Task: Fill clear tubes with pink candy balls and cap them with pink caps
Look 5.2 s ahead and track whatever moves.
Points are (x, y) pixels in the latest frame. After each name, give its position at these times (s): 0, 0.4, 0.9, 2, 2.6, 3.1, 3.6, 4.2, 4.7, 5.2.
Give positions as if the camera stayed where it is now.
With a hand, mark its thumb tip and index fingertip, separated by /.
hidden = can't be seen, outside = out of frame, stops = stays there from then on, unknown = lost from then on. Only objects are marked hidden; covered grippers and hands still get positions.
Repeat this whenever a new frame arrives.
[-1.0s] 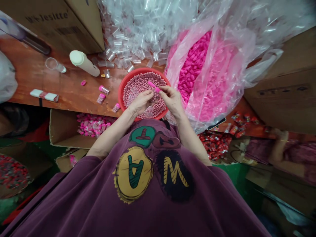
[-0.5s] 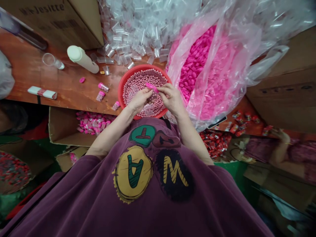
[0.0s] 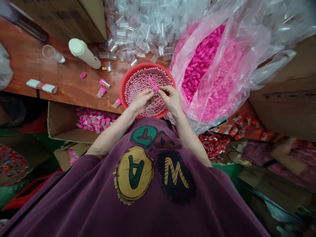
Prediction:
clear tube of pink candy: (154, 94) (153, 97) (156, 99) (158, 101) (154, 105) (118, 100) (102, 100) stops
pink plastic cap: (155, 86) (154, 90) (157, 91) (161, 95) (155, 100) (119, 94) (105, 96) stops
clear tube of pink candy: hidden hidden hidden hidden hidden (151, 102) (151, 100) (149, 98) (152, 106) (156, 99)
left hand: (156, 92)/(157, 92) (156, 93)/(156, 94) (159, 96)/(159, 97) (158, 95)/(160, 98) (155, 102)/(156, 104) (118, 95)/(121, 94) (148, 102)/(152, 100) (152, 100)/(150, 96) (147, 97)/(144, 99) unknown
right hand: (157, 88)/(156, 87) (157, 93)/(153, 93) (158, 96)/(153, 92) (150, 106)/(154, 89) (151, 107)/(153, 101) (150, 103)/(150, 98) (151, 101)/(150, 98) (153, 98)/(153, 100) (154, 104)/(155, 104) (160, 100)/(157, 100)

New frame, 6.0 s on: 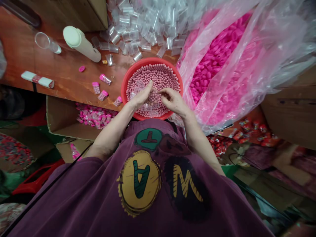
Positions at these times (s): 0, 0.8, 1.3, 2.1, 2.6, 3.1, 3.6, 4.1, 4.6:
clear tube of pink candy: (154, 94) (163, 99) (170, 91) (164, 98) (164, 102) (162, 104) (162, 104) (157, 109) (162, 103)
pink plastic cap: hidden hidden (199, 86) (172, 91) (167, 94) (164, 96) (163, 95) (162, 103) (164, 96)
left hand: (153, 78)/(161, 92) (166, 93)/(166, 96) (170, 92)/(172, 88) (173, 98)/(169, 96) (166, 101)/(165, 100) (167, 102)/(164, 101) (166, 99)/(164, 101) (163, 106)/(161, 107) (162, 95)/(163, 99)
right hand: (161, 98)/(156, 94) (198, 88)/(195, 85) (194, 85)/(195, 83) (167, 100)/(165, 94) (168, 100)/(166, 92) (166, 102)/(163, 97) (165, 102)/(160, 97) (165, 94)/(160, 90) (153, 109)/(162, 92)

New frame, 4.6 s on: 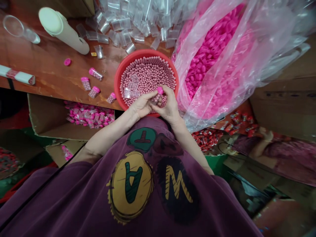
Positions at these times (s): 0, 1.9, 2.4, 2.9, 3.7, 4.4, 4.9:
clear tube of pink candy: (158, 98) (101, 79) stops
pink plastic cap: (160, 91) (94, 77) stops
clear tube of pink candy: hidden hidden (156, 87) (151, 84) (150, 97) stops
pink plastic cap: hidden hidden hidden (200, 82) (156, 88) (159, 89) (163, 92)
right hand: (150, 104)/(158, 86) (160, 91)/(159, 89) (189, 73)/(191, 73) (196, 77)/(194, 77) (156, 85)/(156, 90) (159, 88)/(158, 90) (162, 90)/(162, 86)

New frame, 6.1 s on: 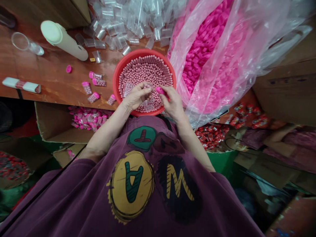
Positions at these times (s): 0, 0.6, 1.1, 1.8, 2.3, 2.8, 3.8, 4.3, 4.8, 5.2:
clear tube of pink candy: (149, 88) (153, 95) (152, 93) (154, 96) (154, 99) (96, 87) (101, 93) stops
pink plastic cap: (159, 90) (156, 89) (155, 89) (155, 88) (156, 94) (97, 81) (97, 88) stops
clear tube of pink candy: hidden hidden hidden hidden hidden hidden (142, 80) (153, 89) (149, 85) (152, 90)
left hand: (155, 89)/(151, 87) (158, 91)/(157, 92) (159, 89)/(155, 92) (158, 89)/(156, 93) (157, 93)/(156, 97) (95, 86)/(93, 80) (142, 82)/(142, 83) (155, 92)/(155, 87) (153, 88)/(150, 84) (156, 90)/(158, 86)
right hand: (158, 93)/(155, 86) (157, 91)/(153, 88) (158, 89)/(159, 82) (148, 99)/(153, 85) (148, 103)/(151, 94) (143, 95)/(142, 91) (176, 85)/(173, 84) (188, 85)/(186, 84) unknown

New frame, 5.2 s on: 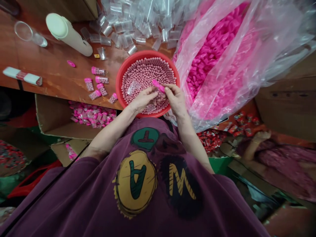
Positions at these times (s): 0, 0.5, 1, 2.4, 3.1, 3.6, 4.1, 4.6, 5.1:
clear tube of pink candy: (155, 92) (155, 93) (155, 96) (153, 99) (154, 101) (151, 100) (98, 83) (93, 80) (93, 80)
pink plastic cap: (159, 86) (164, 82) (157, 88) (156, 91) (156, 95) (154, 94) (98, 77) (94, 75) (94, 75)
clear tube of pink candy: hidden hidden hidden hidden hidden hidden (157, 98) (141, 84) (154, 87)
left hand: (159, 93)/(161, 89) (154, 93)/(160, 91) (154, 94)/(159, 92) (155, 93)/(154, 94) (161, 95)/(158, 99) (162, 97)/(158, 100) (106, 80)/(111, 79) (135, 86)/(140, 79) (153, 90)/(157, 83)
right hand: (164, 86)/(160, 85) (168, 87)/(165, 82) (162, 92)/(160, 89) (151, 96)/(152, 86) (152, 106)/(154, 90) (148, 103)/(154, 96) (152, 99)/(154, 93) (141, 87)/(140, 82) (156, 88)/(155, 83)

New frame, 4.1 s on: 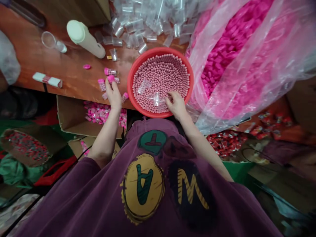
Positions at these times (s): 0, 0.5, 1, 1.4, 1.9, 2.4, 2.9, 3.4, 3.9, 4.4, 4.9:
clear tube of pink candy: (168, 98) (152, 84) (165, 86) (167, 89) (166, 93) (166, 88) (170, 88) (167, 91) (165, 93) stops
pink plastic cap: hidden hidden hidden hidden hidden hidden (201, 81) (181, 83) (177, 91) (180, 88) (172, 85)
left hand: (118, 81)/(123, 79) (146, 86)/(151, 79) (164, 90)/(168, 82) (166, 93)/(167, 81) (168, 96)/(169, 91) (165, 90)/(169, 88) (175, 89)/(173, 87) (168, 78)/(178, 87) (163, 79)/(174, 85) (165, 83)/(172, 86) (163, 87)/(171, 88)
right hand: (164, 98)/(165, 93) (151, 87)/(151, 82) (168, 88)/(166, 82) (170, 88)/(170, 88) (164, 95)/(165, 96) (201, 89)/(201, 84) (206, 76)/(202, 71) (190, 73)/(187, 67) (184, 79)/(184, 77) (180, 78)/(178, 78) (171, 83)/(171, 81)

